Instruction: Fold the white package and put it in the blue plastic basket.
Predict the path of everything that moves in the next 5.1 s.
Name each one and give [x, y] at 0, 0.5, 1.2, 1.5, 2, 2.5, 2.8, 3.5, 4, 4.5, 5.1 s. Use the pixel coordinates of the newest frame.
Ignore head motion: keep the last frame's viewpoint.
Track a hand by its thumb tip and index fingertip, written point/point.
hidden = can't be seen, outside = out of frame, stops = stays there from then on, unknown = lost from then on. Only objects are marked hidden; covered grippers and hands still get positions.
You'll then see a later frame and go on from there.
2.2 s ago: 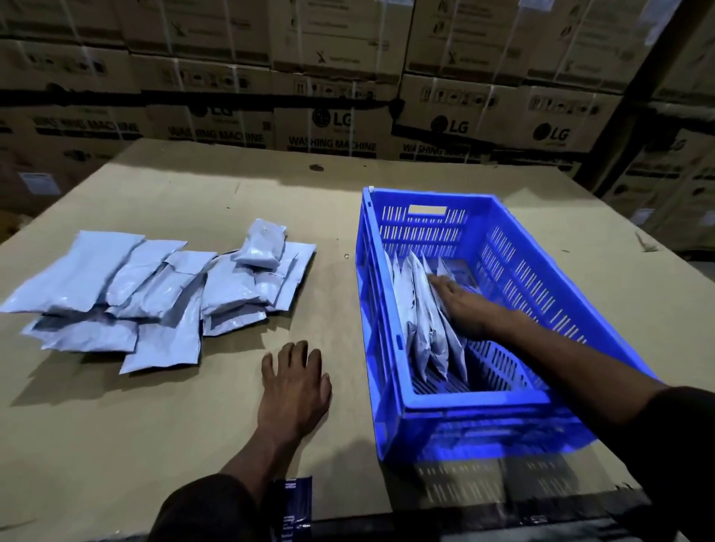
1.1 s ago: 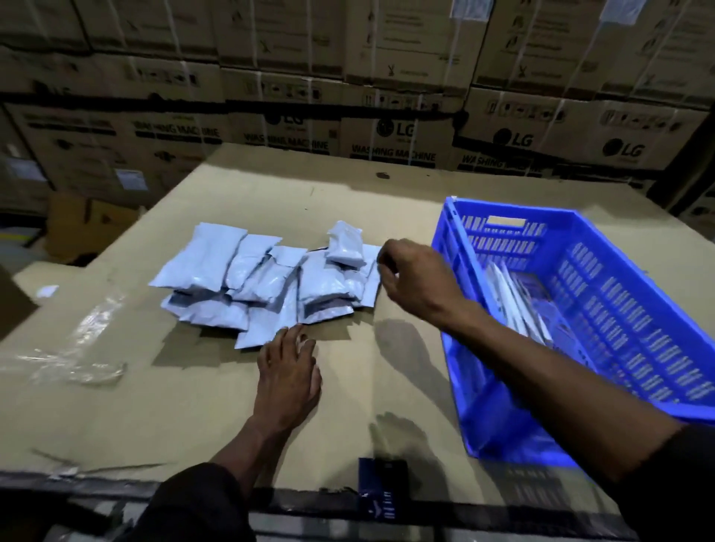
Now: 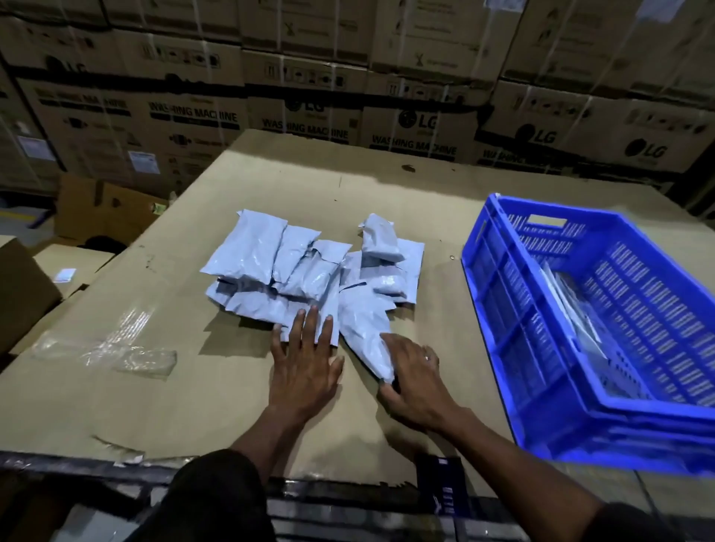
white plastic package: [366, 324] [383, 379] [393, 394] [392, 394] [391, 399] [389, 393] [392, 395] [393, 396] [390, 392] [385, 380] [402, 410]
left hand: [335, 357]/[324, 318] [379, 379]/[368, 354] [390, 386]/[376, 365] [388, 390]/[376, 365] [387, 394]/[375, 373] [387, 392]/[367, 372] [386, 395]/[366, 375] [386, 400]/[377, 375] [387, 431]/[378, 384] [369, 408]/[364, 362] [374, 415]/[365, 387]
right hand: [387, 384]/[383, 340] [408, 413]/[394, 376] [414, 385]/[400, 362] [406, 393]/[397, 367] [402, 397]/[396, 377] [402, 393]/[398, 378] [416, 391]/[399, 362] [410, 400]/[397, 369] [412, 411]/[405, 377] [415, 409]/[417, 412] [437, 370]/[410, 368]

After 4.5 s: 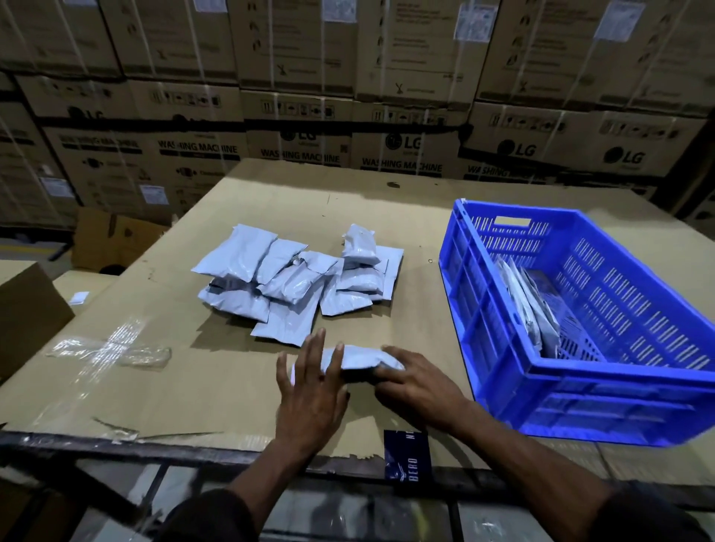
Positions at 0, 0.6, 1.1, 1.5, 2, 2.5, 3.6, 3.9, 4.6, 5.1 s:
white plastic package: [353, 360] [372, 389] [361, 391] [361, 393] [361, 391] [362, 390] [359, 363] [362, 352] [479, 239] [571, 238]
left hand: [341, 387]/[334, 345] [347, 395]/[342, 373] [352, 389]/[346, 373] [353, 389]/[347, 374] [354, 389]/[343, 375] [354, 386]/[342, 372] [329, 379]/[338, 358] [336, 364]/[336, 319] [389, 373]/[384, 358] [420, 369]/[411, 356]
right hand: [380, 384]/[382, 387] [402, 351]/[379, 351] [370, 387]/[362, 364] [370, 388]/[362, 362] [371, 394]/[363, 363] [376, 401]/[370, 369] [372, 414]/[370, 414] [388, 387]/[386, 389] [478, 260]/[468, 244] [579, 268]/[565, 251]

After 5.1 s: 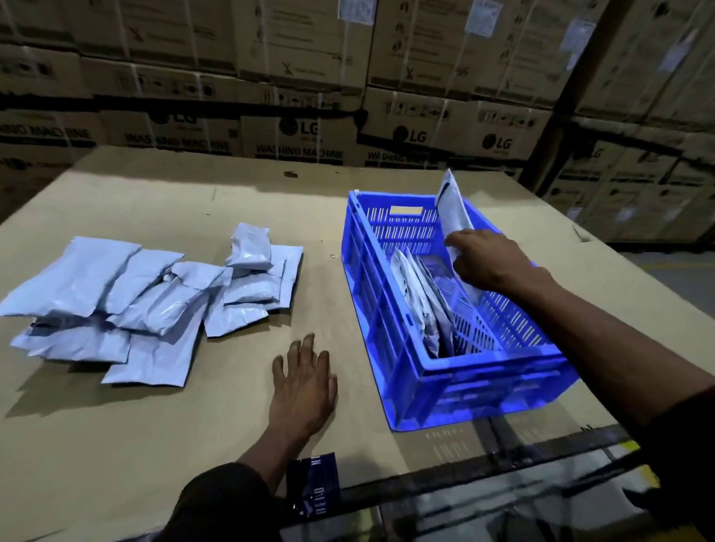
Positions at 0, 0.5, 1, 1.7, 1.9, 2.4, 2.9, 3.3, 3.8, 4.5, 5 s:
white plastic package: [456, 227] [434, 288] [448, 303] [455, 301] stops
white plastic package: [195, 276] [195, 276] [195, 276] [195, 276] [195, 276] [198, 286] [254, 392] [239, 393] [240, 401] stops
left hand: [326, 381]/[317, 367] [329, 375]/[319, 363] [329, 376]/[318, 364] [179, 401]/[164, 374] [178, 397]/[163, 365] [171, 381]/[146, 354] [207, 398]/[195, 374] [222, 391]/[214, 373] [229, 403]/[221, 371] [231, 406]/[224, 388] [234, 406]/[223, 370]
right hand: [463, 259]/[450, 243] [440, 297]/[434, 261] [434, 274]/[440, 261] [239, 324]/[245, 319] [193, 312]/[207, 318] [198, 314]/[205, 303] [282, 366]/[262, 358] [237, 421]/[229, 385] [248, 397]/[244, 369] [248, 401]/[244, 373] [257, 396]/[254, 370]

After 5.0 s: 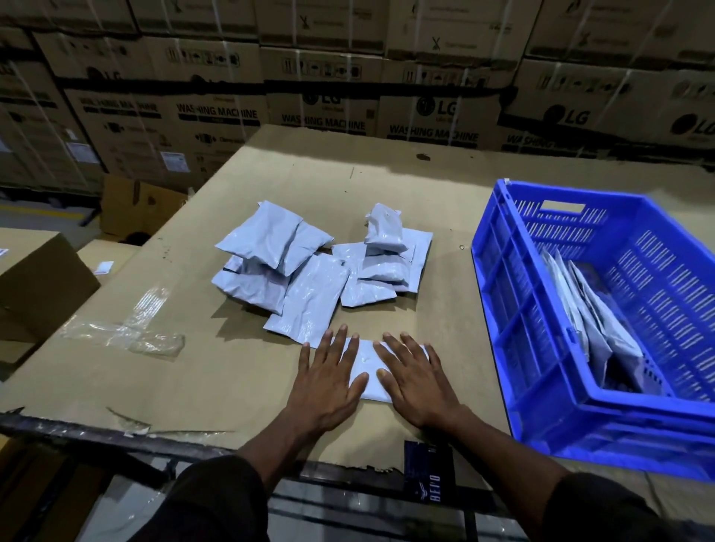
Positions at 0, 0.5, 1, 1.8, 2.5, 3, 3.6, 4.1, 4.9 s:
white plastic package: [368, 369] [369, 369] [367, 366] [366, 363] [372, 346] [373, 378] stops
left hand: [363, 371]/[354, 336] [362, 377]/[352, 345] [358, 380]/[356, 350] [348, 386]/[351, 358] [340, 367]/[323, 323] [354, 376]/[351, 354] [361, 377]/[358, 349] [361, 383]/[359, 358] [359, 394]/[360, 365]
right hand: [384, 369]/[380, 343] [384, 371]/[382, 342] [382, 368]/[379, 340] [387, 380]/[378, 352] [410, 356]/[381, 347] [385, 380]/[375, 357] [381, 377]/[376, 348] [379, 382]/[376, 355] [377, 387]/[376, 355]

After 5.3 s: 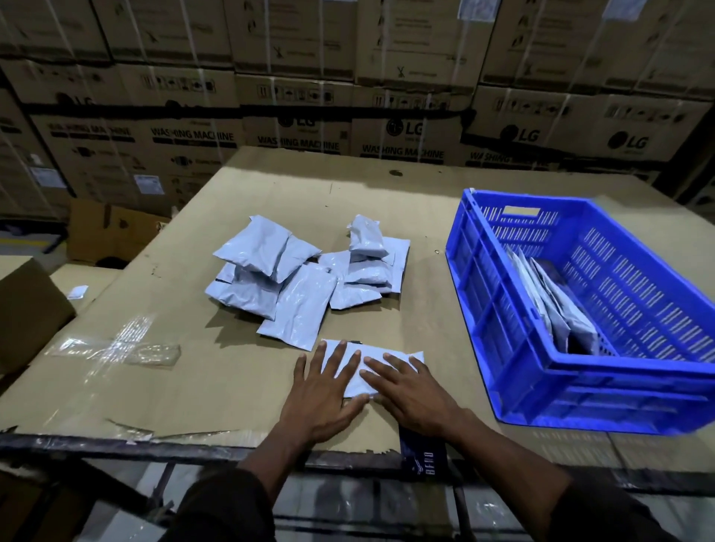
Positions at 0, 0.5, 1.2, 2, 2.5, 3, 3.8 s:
white plastic package: [364, 369] [364, 369] [373, 379] [367, 375] [359, 361] [369, 352] [490, 215]
left hand: [365, 393]/[358, 354] [336, 383]/[340, 362] [354, 387]/[353, 360] [355, 388]/[352, 361] [337, 386]/[350, 362] [345, 370]/[355, 332] [398, 378]/[392, 350]
right hand: [376, 396]/[366, 375] [380, 410]/[371, 409] [387, 367]/[373, 365] [370, 407]/[363, 367] [380, 397]/[358, 375] [395, 388]/[391, 387] [508, 255]/[488, 239]

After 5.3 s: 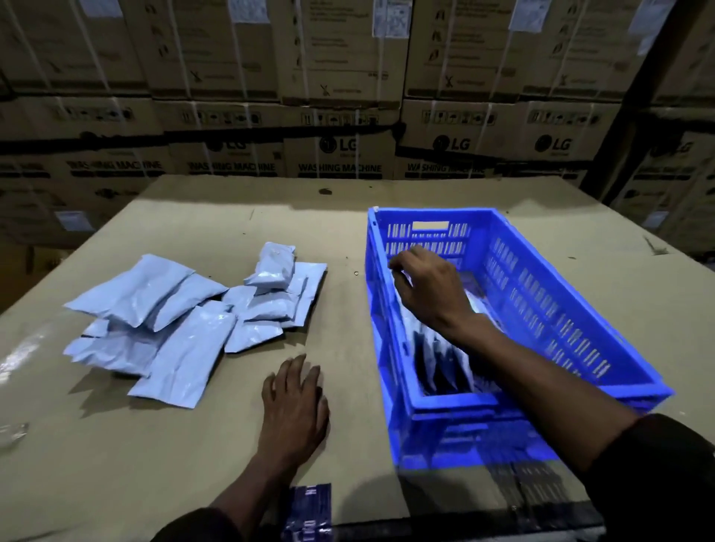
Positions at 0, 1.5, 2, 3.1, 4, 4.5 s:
white plastic package: [188, 352] [236, 423] [243, 420] stops
left hand: [317, 401]/[312, 377] [215, 453]/[227, 410] [223, 426]/[221, 404] [226, 430]/[226, 408] [225, 438]/[215, 413] [223, 440]/[222, 414]
right hand: [399, 271]/[397, 269] [232, 417]/[242, 398] [240, 416]/[241, 394] [239, 421]/[238, 396] [236, 424]/[245, 390] [239, 427]/[246, 390]

